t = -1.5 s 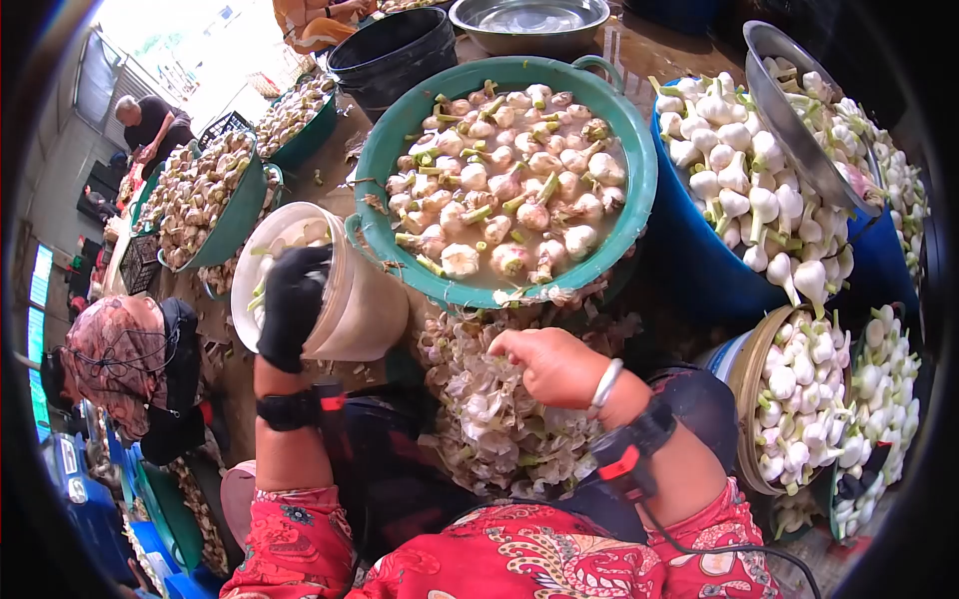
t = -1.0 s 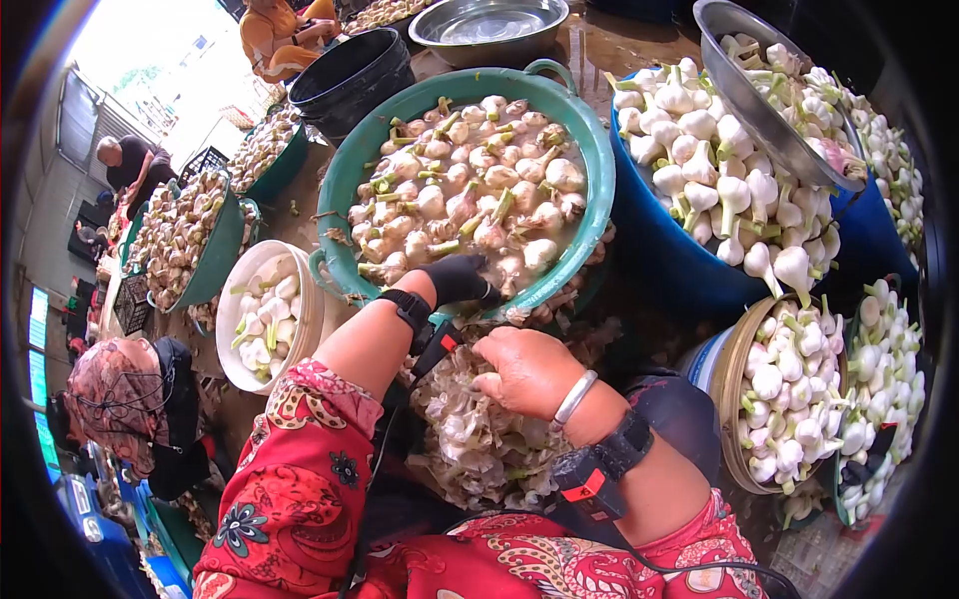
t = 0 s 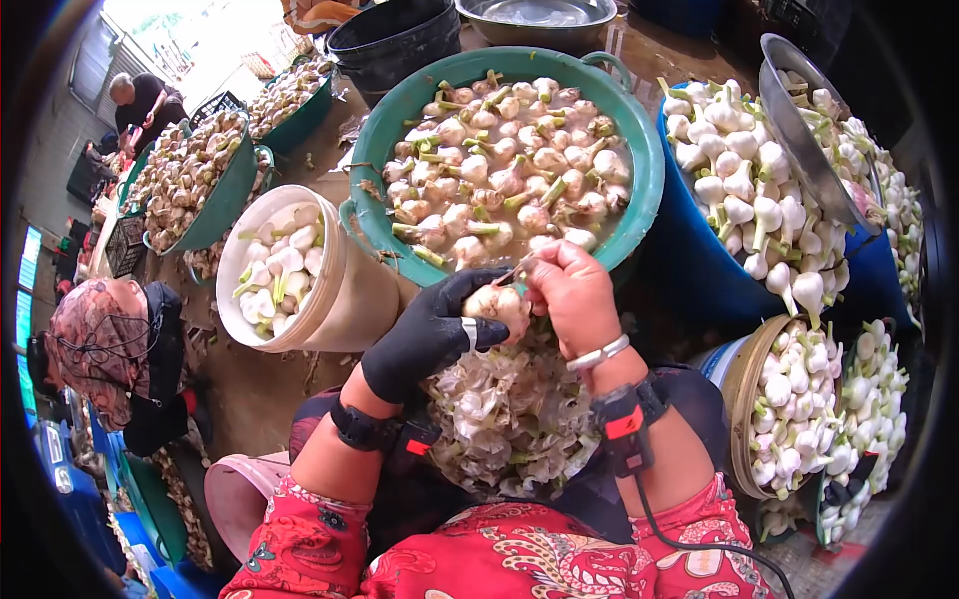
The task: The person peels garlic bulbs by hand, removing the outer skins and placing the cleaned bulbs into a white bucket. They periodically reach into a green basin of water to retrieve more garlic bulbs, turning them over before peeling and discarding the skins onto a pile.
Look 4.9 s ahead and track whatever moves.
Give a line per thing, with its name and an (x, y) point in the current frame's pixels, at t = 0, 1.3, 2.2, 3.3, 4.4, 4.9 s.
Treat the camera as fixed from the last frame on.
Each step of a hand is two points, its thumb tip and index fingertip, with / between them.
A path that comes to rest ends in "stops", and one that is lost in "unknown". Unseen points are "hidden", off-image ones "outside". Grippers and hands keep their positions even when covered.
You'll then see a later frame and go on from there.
garlic bulb: (498, 313) (490, 289) (498, 285) (509, 306) (516, 323) (527, 334)
left hand: (503, 330)/(510, 272) (496, 308)/(500, 250) (501, 286)/(503, 243) (531, 351)/(529, 267) (529, 353)/(550, 310) (537, 384)/(548, 286)
right hand: (524, 270)/(523, 261) (546, 297)/(551, 303) (537, 295)/(535, 288) (538, 318)/(534, 304) (543, 336)/(541, 325) (548, 322)/(550, 309)

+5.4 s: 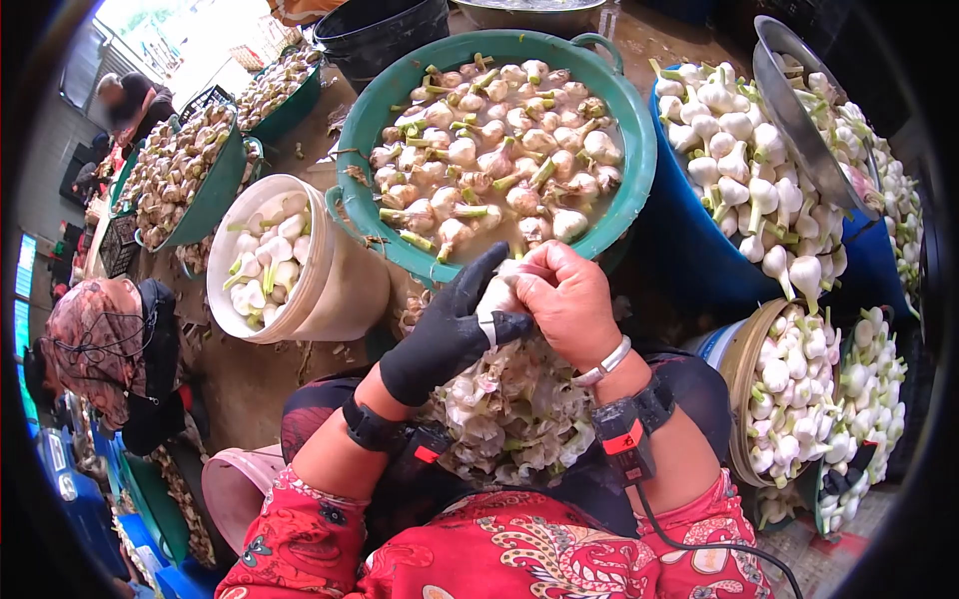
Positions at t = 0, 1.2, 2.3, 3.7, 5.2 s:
garlic bulb: (502, 295) (489, 265) (501, 288) hidden hidden
garlic bulb: (454, 232) (454, 232) (454, 232) (516, 258) (515, 293)
left hand: (523, 335)/(502, 245) (461, 262)/(480, 219) (465, 288)/(505, 248) (479, 237)/(493, 255) (457, 275)/(473, 254)
right hand: (517, 274)/(522, 276) (559, 245)/(573, 243) (570, 252)/(568, 261) (507, 290)/(520, 224) (535, 266)/(497, 276)

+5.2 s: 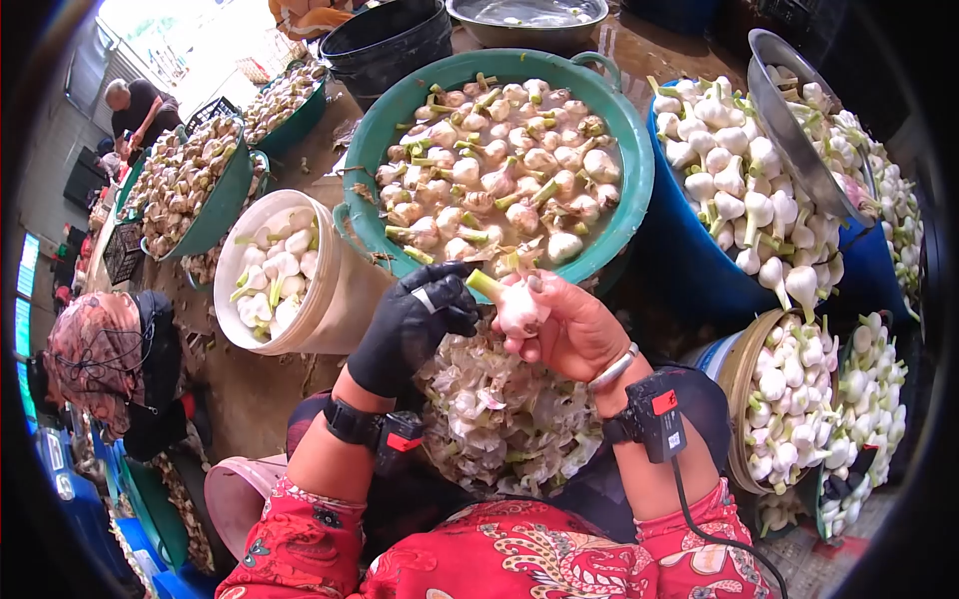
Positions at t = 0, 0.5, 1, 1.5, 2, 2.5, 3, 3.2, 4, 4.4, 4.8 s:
garlic bulb: (517, 308) (466, 272) (482, 254) hidden hidden hidden hidden hidden hidden hidden hidden
garlic bulb with long pale stem: hidden hidden hidden hidden hidden (498, 279) (509, 281) (507, 287) (521, 285) (531, 284) (524, 297)
left hand: (462, 292)/(477, 271) (430, 260)/(450, 250) (439, 260)/(465, 253) (437, 261)/(451, 233) (517, 265)/(510, 259) (466, 256)/(478, 269) (470, 263)/(491, 277) (481, 270)/(494, 288) (492, 291)/(494, 307) (492, 284)/(497, 279) (495, 297)/(496, 300)
right hand: (535, 283)/(500, 293) (485, 368)/(489, 361) (497, 397)/(497, 379) (609, 227)/(605, 229) (600, 234)/(596, 235) (497, 288)/(496, 251) (537, 259)/(507, 256) (537, 264)/(507, 261) (508, 289)/(522, 259) (545, 265)/(525, 270) (535, 275)/(518, 270)

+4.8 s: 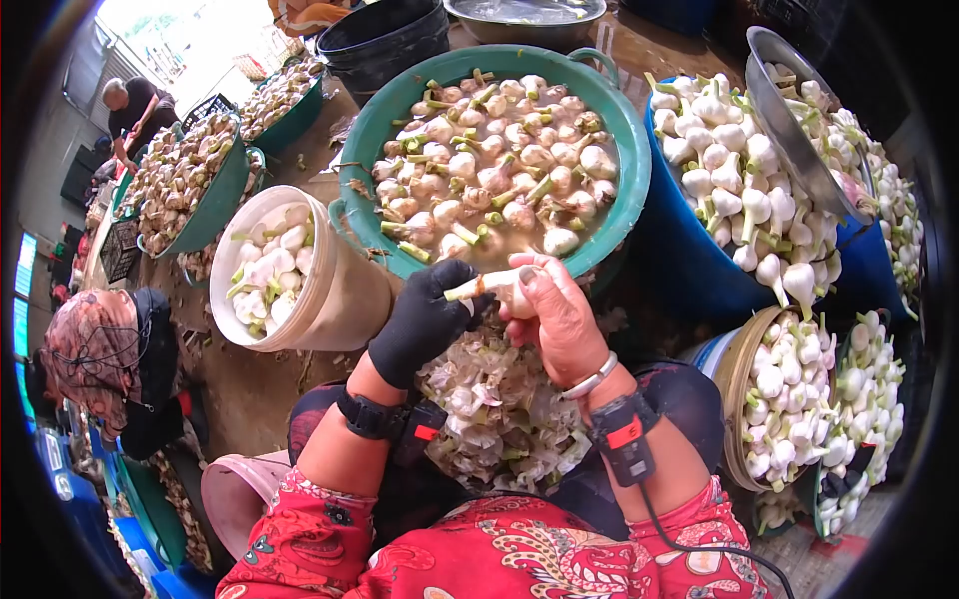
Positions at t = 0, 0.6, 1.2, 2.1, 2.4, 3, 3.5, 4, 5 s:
garlic bulb with long pale stem: (520, 292) (510, 283) (496, 276) (484, 307) (487, 306) (482, 309) (480, 295) (442, 279) hidden
left hand: (490, 291)/(491, 295) (515, 312)/(507, 238) (496, 293)/(499, 245) (460, 300)/(488, 265) (491, 335)/(494, 271) (498, 344)/(493, 265) (478, 319)/(480, 249) (446, 282)/(452, 243) (452, 270)/(466, 241)
right hand: (530, 270)/(513, 265) (538, 256)/(510, 282) (528, 276)/(525, 272) (513, 306)/(501, 285) (514, 308)/(509, 296) (512, 295)/(510, 290) (502, 303)/(493, 312) (532, 276)/(526, 270) (504, 300)/(511, 225)

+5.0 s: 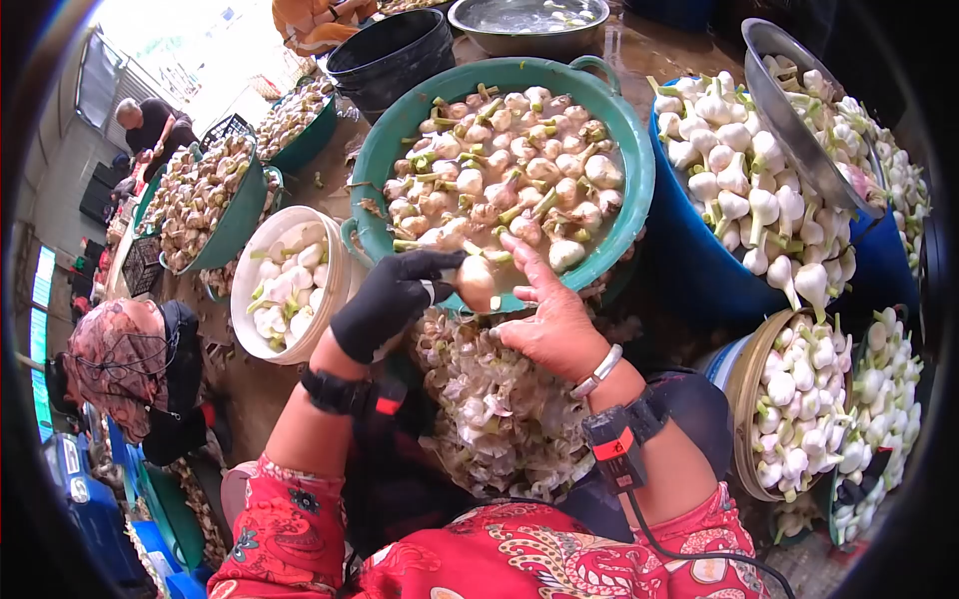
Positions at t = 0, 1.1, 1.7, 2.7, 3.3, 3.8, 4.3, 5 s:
garlic bulb: (477, 282) (502, 325) (496, 326) (497, 311) (473, 300) (483, 315) (449, 282) hidden
left hand: (451, 287)/(466, 259) (463, 316)/(476, 294) (468, 316)/(479, 294) (483, 322)/(483, 300) (438, 286)/(448, 274) (472, 303)/(478, 290) (399, 261)/(425, 254) (504, 277)/(501, 263)
right hand: (502, 314)/(506, 243) (517, 285)/(494, 288) (500, 292)/(488, 302) (511, 319)/(513, 313) (522, 315)/(525, 316) (516, 320)/(510, 308) (505, 368)/(507, 363) (511, 398)/(514, 397)

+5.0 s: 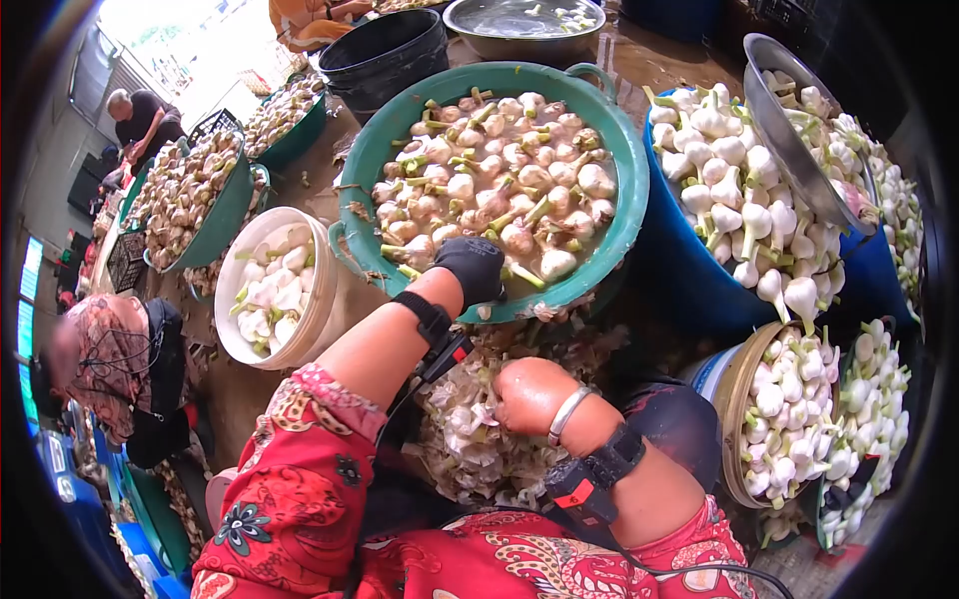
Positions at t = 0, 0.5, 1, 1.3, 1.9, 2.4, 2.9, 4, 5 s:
garlic bulb: hidden (485, 312) (484, 318) (498, 313) (490, 350) (437, 290) (350, 274) hidden hidden
garlic bulb: hidden hidden hidden hidden hidden hidden hidden (468, 318) (483, 357)
left hand: (495, 286)/(491, 272) (450, 308)/(469, 291) (444, 307)/(461, 300) (454, 309)/(470, 307) (452, 316)/(462, 299) (411, 284)/(434, 275) (329, 269)/(333, 255) (434, 314)/(454, 301) (456, 340)/(466, 322)
right hand: (502, 409)/(504, 408) (471, 344)/(483, 279) (476, 334)/(479, 287) (489, 322)/(491, 282) (503, 325)/(468, 337) (472, 384)/(465, 374) (491, 336)/(497, 335) (453, 343)/(465, 290) (486, 320)/(480, 351)

